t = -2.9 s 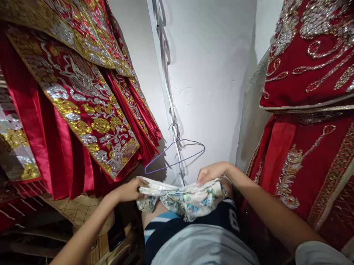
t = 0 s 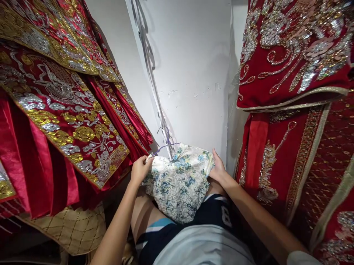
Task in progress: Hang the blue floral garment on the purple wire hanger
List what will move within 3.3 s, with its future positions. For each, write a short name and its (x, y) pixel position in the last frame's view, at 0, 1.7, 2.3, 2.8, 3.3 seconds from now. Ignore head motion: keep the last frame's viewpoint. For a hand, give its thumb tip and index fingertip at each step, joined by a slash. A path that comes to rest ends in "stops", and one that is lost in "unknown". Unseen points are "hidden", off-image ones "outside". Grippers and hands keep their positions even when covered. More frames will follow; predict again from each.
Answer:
blue floral shirt: (180, 182) (161, 188) (167, 181) (165, 183) (168, 182)
purple wire hanger: (169, 149) hidden (161, 151) stops

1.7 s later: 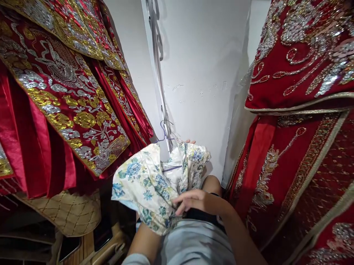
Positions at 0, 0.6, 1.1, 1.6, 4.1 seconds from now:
blue floral shirt: (158, 183) (163, 176) (162, 178) (165, 177) (193, 200)
right hand: (181, 201)/(172, 205) (175, 193)/(175, 194) (176, 195)/(178, 201) (168, 170)/(173, 170) (210, 175)/(210, 175)

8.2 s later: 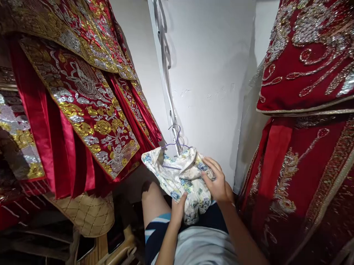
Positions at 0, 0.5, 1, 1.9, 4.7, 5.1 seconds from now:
blue floral shirt: (183, 180) (176, 180) (173, 182) (178, 178) (209, 252) (224, 212)
left hand: (187, 192)/(183, 187) (192, 206)/(189, 197) (171, 204)/(164, 203) (182, 196)/(182, 198) (203, 248)/(211, 232) (171, 238)/(164, 247)
right hand: (203, 172)/(199, 161) (186, 195)/(195, 202) (186, 191)/(187, 201) (181, 162)/(179, 167) unknown

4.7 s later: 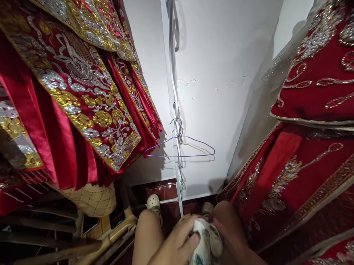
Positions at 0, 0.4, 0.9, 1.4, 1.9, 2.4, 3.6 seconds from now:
blue floral shirt: (204, 241) (221, 210) (178, 185) (174, 180) (177, 184) (180, 180) (180, 185)
purple wire hanger: (180, 147) (180, 147) (180, 147) (180, 147) (185, 148) (189, 143) (185, 149)
left hand: (200, 240)/(206, 224) (169, 226)/(163, 232) (150, 177)/(152, 185) (145, 166)/(143, 157) (145, 168)/(148, 155) (146, 160)/(154, 152) (142, 165)/(154, 156)

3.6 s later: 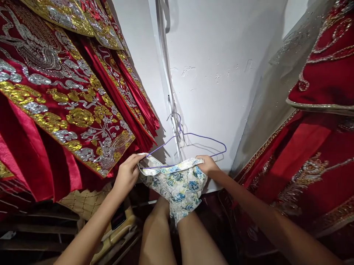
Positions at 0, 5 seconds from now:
blue floral shirt: (177, 187) (162, 180)
purple wire hanger: (180, 149) (171, 138)
right hand: (197, 165)/(199, 167) (182, 198)/(189, 211)

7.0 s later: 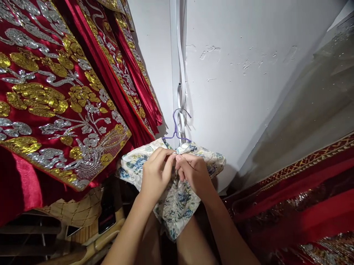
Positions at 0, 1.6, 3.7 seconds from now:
blue floral shirt: (176, 184) (192, 228) (182, 185)
right hand: (176, 157)/(176, 171) (214, 210)/(214, 214) unknown

